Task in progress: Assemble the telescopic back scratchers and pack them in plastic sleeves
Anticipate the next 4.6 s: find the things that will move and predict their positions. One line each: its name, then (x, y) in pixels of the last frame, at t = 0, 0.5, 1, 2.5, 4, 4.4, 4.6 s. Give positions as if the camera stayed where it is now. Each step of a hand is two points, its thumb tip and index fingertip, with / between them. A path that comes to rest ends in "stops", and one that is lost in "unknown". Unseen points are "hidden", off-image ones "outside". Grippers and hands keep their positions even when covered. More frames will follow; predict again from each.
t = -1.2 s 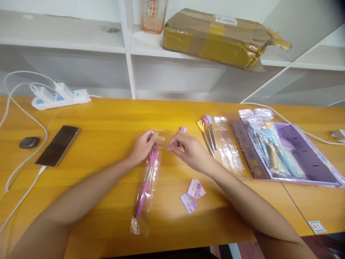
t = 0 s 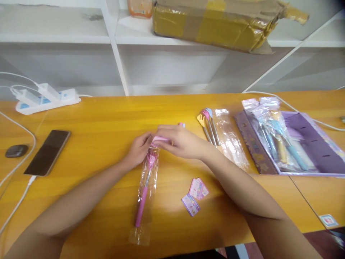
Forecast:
pink back scratcher in clear sleeve: (146, 187) (146, 185) (147, 184) (147, 183) (149, 179) stops
pink label card: (161, 140) (157, 132) (156, 132) (158, 131) (158, 135) stops
left hand: (156, 136)/(157, 140) (159, 140)/(160, 138) (159, 140)/(161, 139) (160, 141)/(162, 138) (161, 144)/(159, 131) (162, 145)/(160, 135) (162, 145)/(157, 128)
right hand: (154, 142)/(157, 144) (155, 131)/(157, 132) (157, 126)/(158, 129) (156, 127)/(153, 128) (162, 124)/(161, 128) stops

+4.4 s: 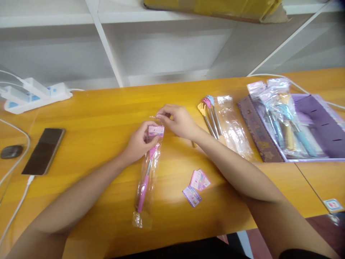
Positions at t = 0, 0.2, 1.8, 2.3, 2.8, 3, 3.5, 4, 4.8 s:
pink back scratcher in clear sleeve: (147, 174) (148, 175) (150, 143) (211, 129) (263, 117) (281, 113) (299, 122) stops
pink label card: (156, 131) (156, 131) (132, 108) (194, 95) (252, 83) (275, 78) (273, 82) stops
pink handle grip: (178, 123) (178, 123) (178, 123) (178, 123) (178, 123) (178, 123) (178, 123) (171, 124) (170, 131)
pink claw with telescopic rod: (211, 115) (211, 115) (211, 115) (211, 115) (211, 115) (211, 115) (211, 115) (211, 115) (232, 129)
left hand: (160, 138)/(157, 128) (160, 138)/(153, 121) (137, 118)/(136, 119) (140, 119)/(144, 123) (141, 120)/(146, 124) (143, 121)/(146, 124) (166, 148)/(175, 134) (171, 136)/(173, 127) (167, 132)/(165, 134)
right hand: (157, 116)/(157, 120) (157, 116)/(158, 120) (146, 144)/(151, 141) unknown

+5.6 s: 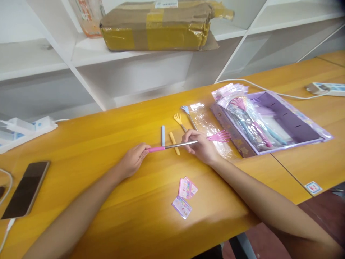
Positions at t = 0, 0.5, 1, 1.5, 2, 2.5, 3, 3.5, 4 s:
pink handle grip: (155, 150) (157, 153) (159, 156) (157, 152) (156, 153) (156, 154) stops
pink claw with telescopic rod: (198, 142) (199, 147) (199, 150) (197, 142) (195, 145) (192, 148) (190, 152) (190, 154) (189, 155)
left hand: (149, 150)/(150, 152) (152, 154)/(153, 156) (155, 156)/(156, 159) (155, 154)/(154, 156) (154, 154)/(153, 156) (154, 155)/(153, 157) (155, 156)/(153, 158) stops
right hand: (189, 138)/(186, 143) (187, 141)/(184, 148) (184, 146)/(181, 151) (203, 127)/(190, 137) (199, 132)/(184, 142) (194, 135)/(180, 146) (191, 140)/(178, 151) (190, 143)/(178, 154) (188, 145)/(178, 155)

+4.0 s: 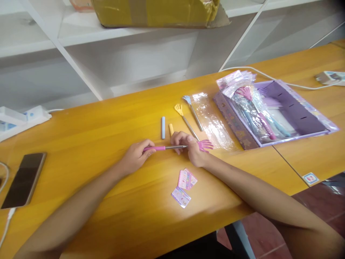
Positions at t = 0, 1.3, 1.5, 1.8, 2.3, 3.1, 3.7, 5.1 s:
pink handle grip: (155, 148) (153, 144) (140, 131) (125, 130) (107, 126) (38, 112) (101, 119) (61, 111)
pink claw with telescopic rod: (190, 147) (185, 140) (174, 123) (166, 120) (155, 112) (154, 89) (159, 101) (152, 90)
left hand: (155, 149)/(153, 151) (153, 145)/(153, 146) (137, 134)/(139, 134) (126, 135)/(126, 130) (109, 129)/(107, 128) (43, 114)/(44, 110) (97, 125)/(105, 120) (62, 116)/(74, 112)
right hand: (189, 136)/(178, 147) (187, 133)/(177, 140) (184, 125)/(181, 123) (176, 117)/(170, 117) (181, 100)/(174, 104) (229, 72)/(228, 68) (201, 87)/(198, 90) (211, 79)/(213, 85)

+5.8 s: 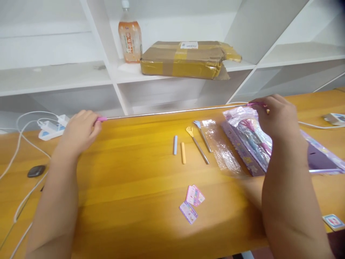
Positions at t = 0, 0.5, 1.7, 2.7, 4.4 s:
pink handle grip: (101, 119) (124, 131) (124, 132) (97, 123) (151, 148)
pink claw with telescopic rod: (182, 111) (173, 122) (161, 127) (173, 110) (162, 134)
left hand: (101, 120)/(100, 123) (120, 134)/(118, 137) (119, 131)/(117, 138) (98, 124)/(95, 130) (154, 147)/(153, 152)
right hand: (252, 106)/(248, 105) (209, 116)/(210, 117) (193, 123)/(189, 124) (242, 101)/(237, 101) unknown

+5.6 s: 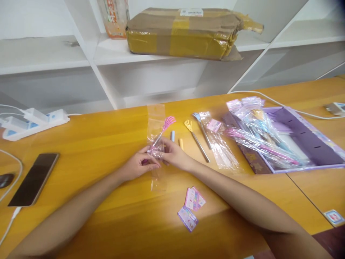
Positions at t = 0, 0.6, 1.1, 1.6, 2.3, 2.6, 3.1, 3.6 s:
pink handle grip: (149, 152) (169, 147) (165, 151) (165, 152) (152, 145) (151, 145) (146, 147) (146, 147)
pink claw with telescopic rod: (164, 129) (157, 131) (148, 142) (148, 143) (128, 134) (125, 133) (115, 131) (127, 124)
clear plastic sleeve: (157, 146) (119, 133) (116, 134) (124, 136) (124, 131) (116, 130) (121, 134) (132, 133)
left hand: (159, 167)/(159, 167) (125, 130)/(124, 133) (123, 129)/(123, 134) (130, 131)/(131, 134) (131, 132)/(132, 134) (139, 137)/(139, 138) (154, 152)/(155, 151) (150, 149)/(150, 152)
right hand: (152, 150)/(156, 149) (164, 142)/(167, 151) (158, 150)/(167, 158) (157, 151)/(165, 159) (158, 149)/(164, 156) (158, 149)/(161, 156) (155, 155)/(161, 162) (156, 161)/(156, 154)

